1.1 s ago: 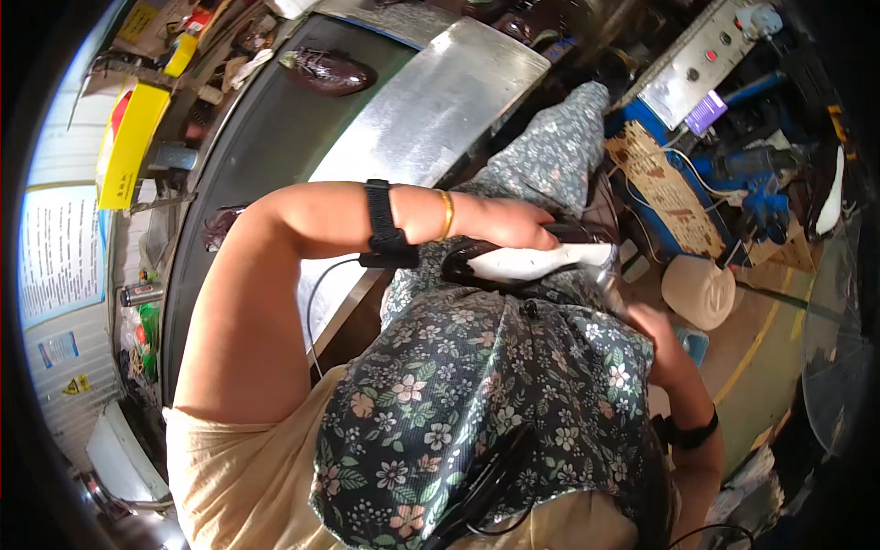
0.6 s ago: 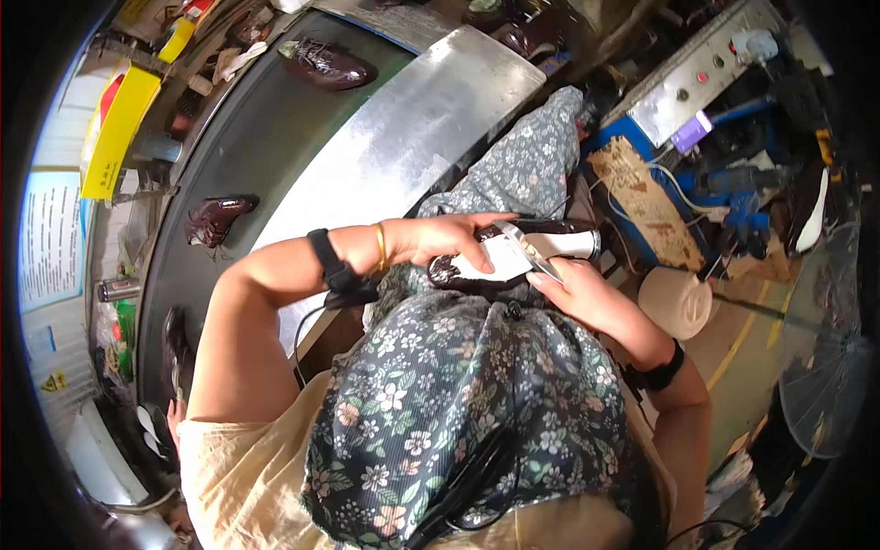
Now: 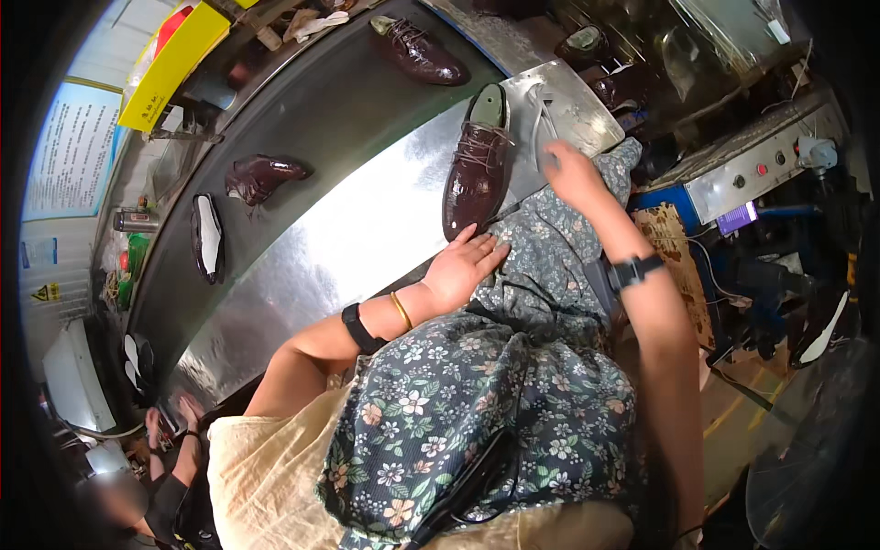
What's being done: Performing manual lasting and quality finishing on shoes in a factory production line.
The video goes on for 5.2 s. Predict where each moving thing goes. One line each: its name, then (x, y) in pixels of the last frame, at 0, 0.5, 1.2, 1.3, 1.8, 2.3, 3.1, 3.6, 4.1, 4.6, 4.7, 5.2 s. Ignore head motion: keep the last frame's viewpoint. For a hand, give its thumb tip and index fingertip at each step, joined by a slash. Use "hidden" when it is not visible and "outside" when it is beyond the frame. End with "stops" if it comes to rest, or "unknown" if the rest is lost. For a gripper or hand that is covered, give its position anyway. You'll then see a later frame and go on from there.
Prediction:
glossy burgundy lace-up shoe: (477, 165) (477, 165) (477, 165) (477, 165) (482, 142) (636, 162) (831, 313) (843, 306) (842, 285) (847, 299) stops
metal lasting pliers: (543, 121) (539, 115) (532, 107) stops
glossy burgundy lace-up shoe: (818, 327) (832, 316) (587, 292) (573, 321) (563, 13) (535, 8) stops
glossy burgundy lace-up shoe: (419, 51) (419, 51) (419, 51) (419, 51) (419, 51) (419, 51) (419, 51) (419, 51) (442, 27) (428, 5) (476, 36) (588, 246)
left hand: (476, 269)/(505, 245) (501, 273)/(524, 264) (605, 239)/(598, 230) (585, 286)/(582, 253) (496, 145)/(471, 106) (563, 180)/(559, 138) (539, 258)/(550, 241) (532, 249)/(539, 233) (480, 69)/(457, 44) (418, 4)/outside (427, 45)/(423, 24) (579, 223)/(579, 145)
right hand: (549, 167)/(548, 150) (816, 318)/(828, 322) (651, 309)/(628, 239) (602, 317)/(594, 268) (565, 22)/(579, 11) (628, 225)/(647, 172) (806, 312)/(832, 297) (808, 295)/(833, 288) (827, 293)/(844, 282) unknown

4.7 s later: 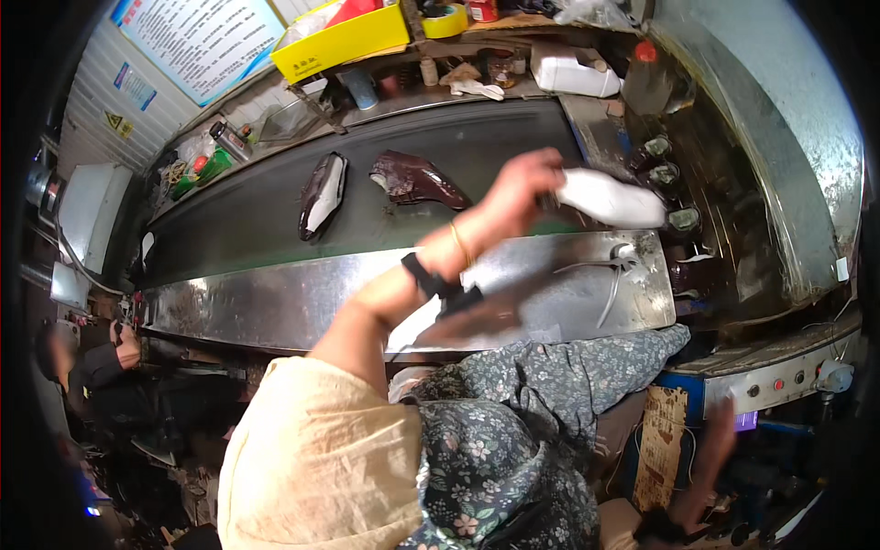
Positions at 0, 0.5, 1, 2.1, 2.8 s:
glossy burgundy lace-up shoe: (605, 198) (597, 400) (610, 398) (595, 410) (589, 394)
left hand: (562, 179)/(566, 153) (602, 385)/(634, 320) (625, 379)/(644, 331) (622, 381)/(632, 347) (580, 375)/(588, 340)
right hand: (733, 414)/(737, 401) (618, 368)/(638, 348) (619, 385)/(641, 364) (605, 404)/(623, 391) (563, 411)/(618, 377)

